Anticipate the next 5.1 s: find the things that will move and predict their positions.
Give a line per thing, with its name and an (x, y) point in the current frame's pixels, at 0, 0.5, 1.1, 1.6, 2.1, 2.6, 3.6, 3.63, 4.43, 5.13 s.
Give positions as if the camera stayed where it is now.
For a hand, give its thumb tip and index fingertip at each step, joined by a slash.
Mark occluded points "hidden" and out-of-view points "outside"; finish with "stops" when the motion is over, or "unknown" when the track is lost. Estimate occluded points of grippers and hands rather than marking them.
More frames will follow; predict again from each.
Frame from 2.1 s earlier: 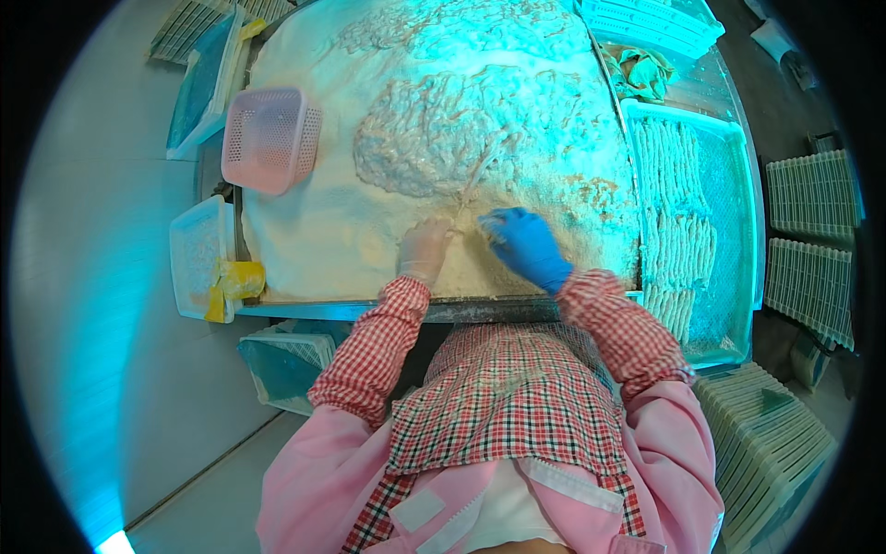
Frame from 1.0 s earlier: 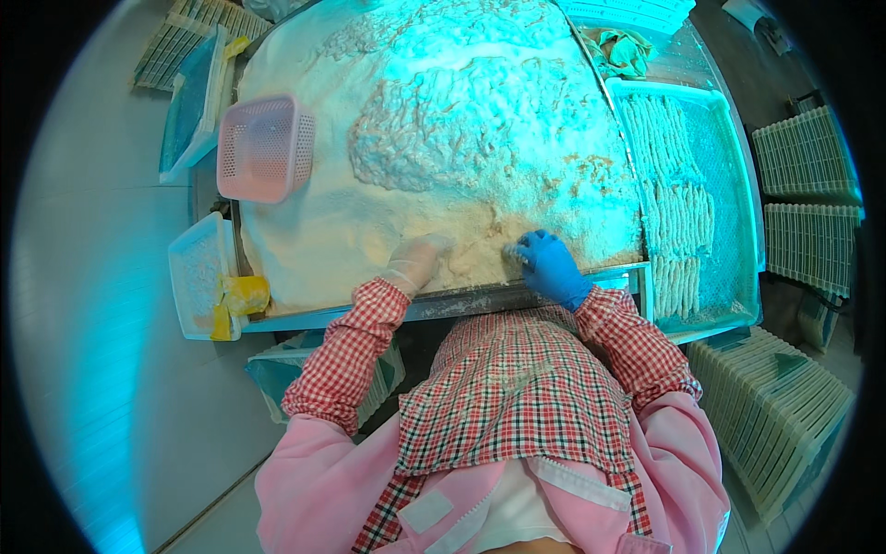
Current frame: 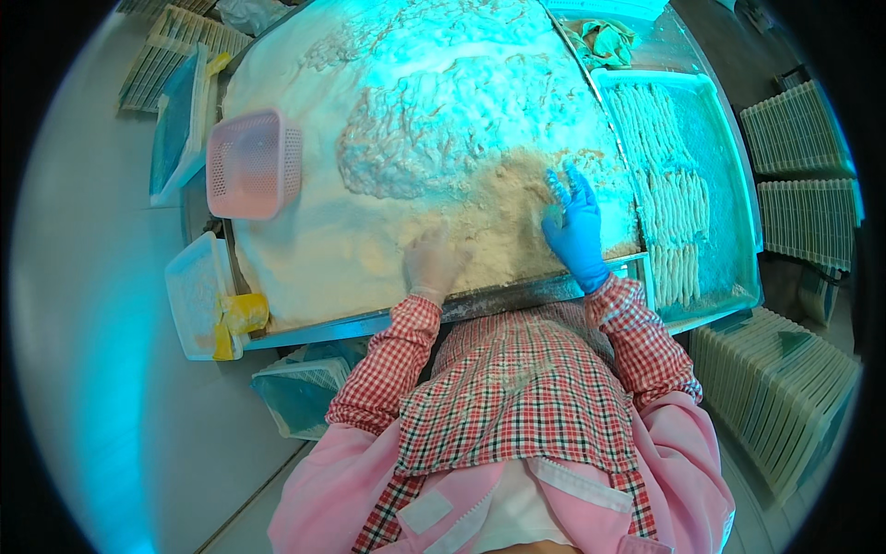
flour-coated meat strip: hidden hidden (588, 236) (713, 214) hidden hidden hidden hidden hidden hidden
flour-coated meat strip: hidden hidden hidden hidden (436, 187) (418, 225) (558, 247) (572, 247) (698, 279) hidden
left hand: (456, 242)/(443, 228) (497, 230)/(482, 199) (560, 184)/(548, 154) (420, 128)/(416, 114) (433, 211)/(445, 199) (433, 240)/(426, 220) (516, 182)/(500, 151) (503, 165)/(489, 138) (396, 102)/(392, 102) (464, 227)/(461, 210)
right hand: (548, 211)/(553, 172) (503, 225)/(483, 222) (609, 208)/(588, 201) (730, 195)/(715, 192) (721, 209)/(713, 203) (538, 225)/(530, 211) (592, 223)/(570, 214) (604, 225)/(582, 217) (709, 276)/(712, 267) (548, 206)/(545, 175)

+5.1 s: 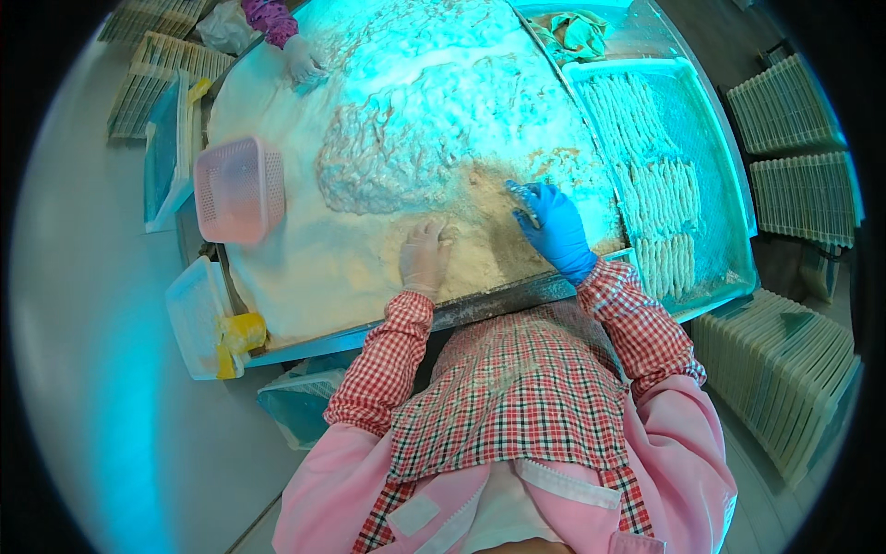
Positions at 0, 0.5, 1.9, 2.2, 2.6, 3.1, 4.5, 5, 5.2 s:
flour-coated meat strip: hidden (442, 222) (465, 234) (480, 234) (499, 233) hidden hidden (530, 216) (523, 219)
left hand: (443, 237)/(439, 221) (445, 238)/(429, 219) (467, 245)/(456, 231) (456, 227)/(453, 208) (496, 252)/(492, 232) (536, 229)/(536, 196) (522, 211)/(514, 182) (498, 244)/(490, 228) (513, 241)/(504, 222)
right hand: (522, 211)/(516, 180) (534, 207)/(525, 184) (525, 226)/(515, 225) (523, 225)/(514, 220) (529, 210)/(504, 205) (559, 225)/(537, 204) (551, 211)/(522, 203) (554, 197)/(534, 188) (553, 196)/(527, 189)

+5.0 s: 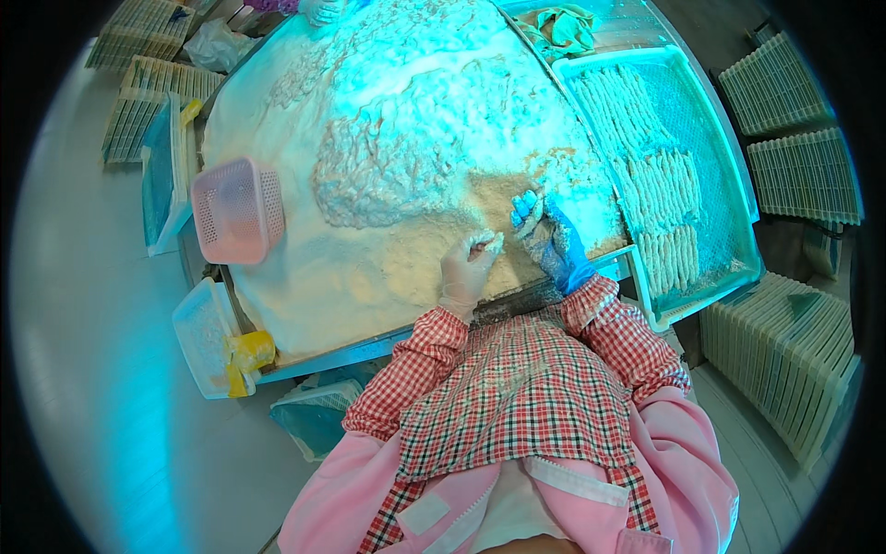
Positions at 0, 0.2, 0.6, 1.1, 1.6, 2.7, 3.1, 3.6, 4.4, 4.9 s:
flour-coated meat strip: hidden hidden hidden hidden hidden hidden hidden hidden (441, 243) (476, 227)
left hand: (500, 249)/(490, 234) (514, 245)/(504, 227) (533, 239)/(530, 203) (495, 226)/(486, 192) (532, 222)/(519, 187) (453, 250)/(453, 238) (463, 208)/(457, 199) (436, 237)/(428, 227) (445, 252)/(438, 237) (483, 230)/(464, 200)
right hand: (553, 198)/(532, 190) (551, 197)/(525, 191) (521, 221)/(503, 212) (546, 209)/(522, 210) (545, 210)/(521, 204) (597, 223)/(594, 190) (510, 218)/(494, 201) (484, 232)/(479, 197) (504, 253)/(491, 238) (494, 213)/(481, 211)

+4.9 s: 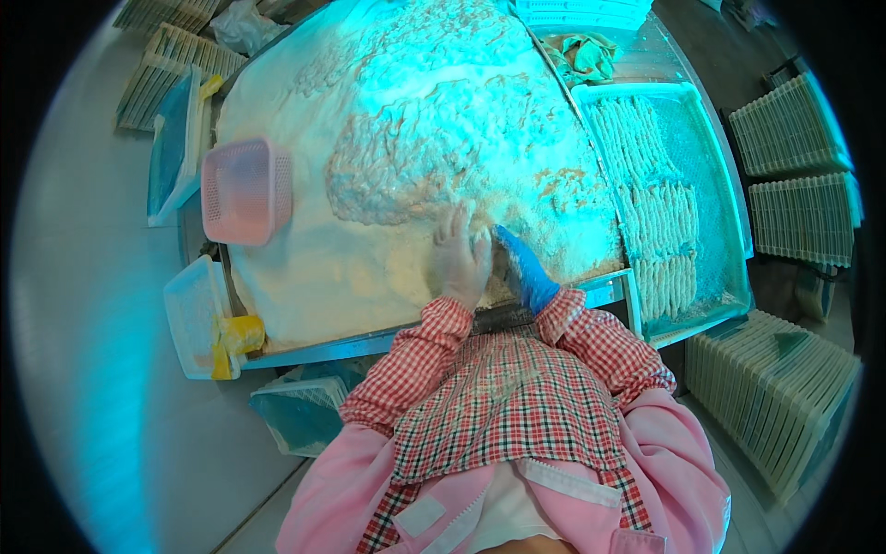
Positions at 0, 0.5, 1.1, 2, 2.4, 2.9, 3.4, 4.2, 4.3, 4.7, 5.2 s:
flour-coated meat strip: (485, 235) (576, 210) (667, 139) hidden hidden hidden hidden hidden hidden hidden hidden
flour-coated meat strip: hidden hidden hidden (466, 201) (454, 219) (441, 250) (474, 243) (593, 222) (659, 192) (669, 138) hidden
left hand: (491, 239)/(477, 207) (531, 189)/(517, 155) (464, 197)/(447, 174) (467, 240)/(461, 232) (460, 243)/(448, 232) (442, 251)/(436, 245) (481, 252)/(472, 233) (444, 246)/(421, 231) (419, 277)/(393, 267) (441, 206)/(428, 190) (456, 202)/(457, 188)
right hand: (503, 223)/(490, 220) (578, 178)/(560, 177) (674, 119)/(665, 122) (685, 151)/(675, 153) (653, 147)/(650, 144) (495, 252)/(485, 227) (510, 249)/(505, 242) (609, 187)/(591, 185) (662, 161)/(647, 160) (675, 122)/(671, 120) (689, 152)/(684, 151)

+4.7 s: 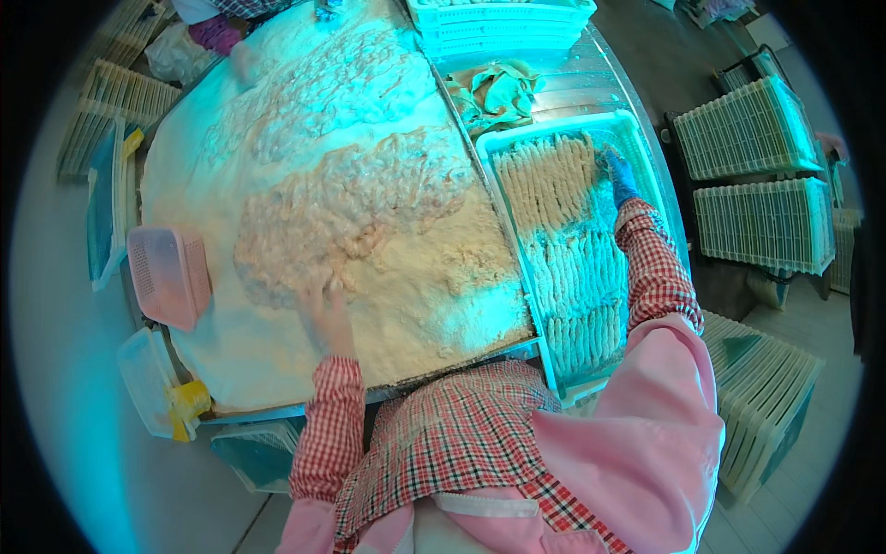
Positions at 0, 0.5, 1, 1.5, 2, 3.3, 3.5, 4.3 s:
flour-coated meat strip: hidden (361, 253) (362, 293) (339, 302) (407, 320) (609, 172) (602, 165) hidden
left hand: (340, 288)/(325, 273) (353, 283)/(352, 269) (366, 317)/(357, 301) (356, 312)/(353, 298) (407, 335)/(404, 315) (350, 204)/(344, 182) (353, 201)/(353, 182) (443, 259)/(444, 245)
right hand: (606, 150)/(602, 145) (618, 188)/(613, 184) (404, 293)/(393, 260) (421, 350)/(403, 338) (421, 300)/(408, 299) (616, 148)/(606, 150) (613, 145)/(602, 146) (546, 220)/(528, 219)

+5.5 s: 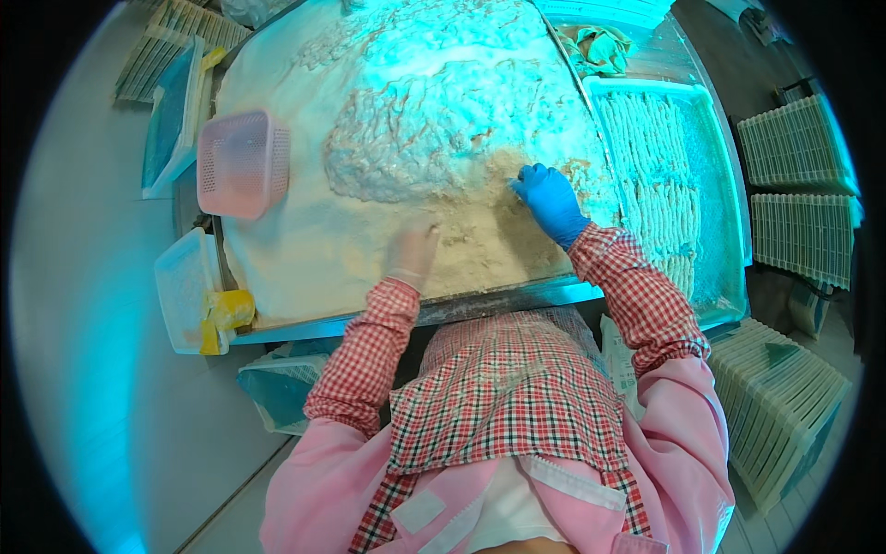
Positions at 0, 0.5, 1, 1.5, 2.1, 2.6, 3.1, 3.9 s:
flour-coated meat strip: hidden (447, 226) (502, 227) (527, 238) (554, 250) (544, 230) (543, 228) (526, 230)
small flour-coated meat piece: hidden hidden hidden hidden (475, 202) (496, 199) (472, 191) (523, 212)
left hand: (442, 239)/(439, 226) (445, 226)/(449, 223) (476, 227)/(469, 205) (513, 233)/(507, 199) (482, 208)/(474, 188) (503, 203)/(502, 190) (475, 197)/(471, 180) (526, 222)/(520, 200)
right hand: (528, 189)/(515, 177) (511, 209)/(508, 200) (515, 212)/(494, 210) (488, 225)/(478, 213) (558, 217)/(544, 227) (579, 204)/(541, 199) (575, 204)/(542, 194) (543, 205)/(517, 198)

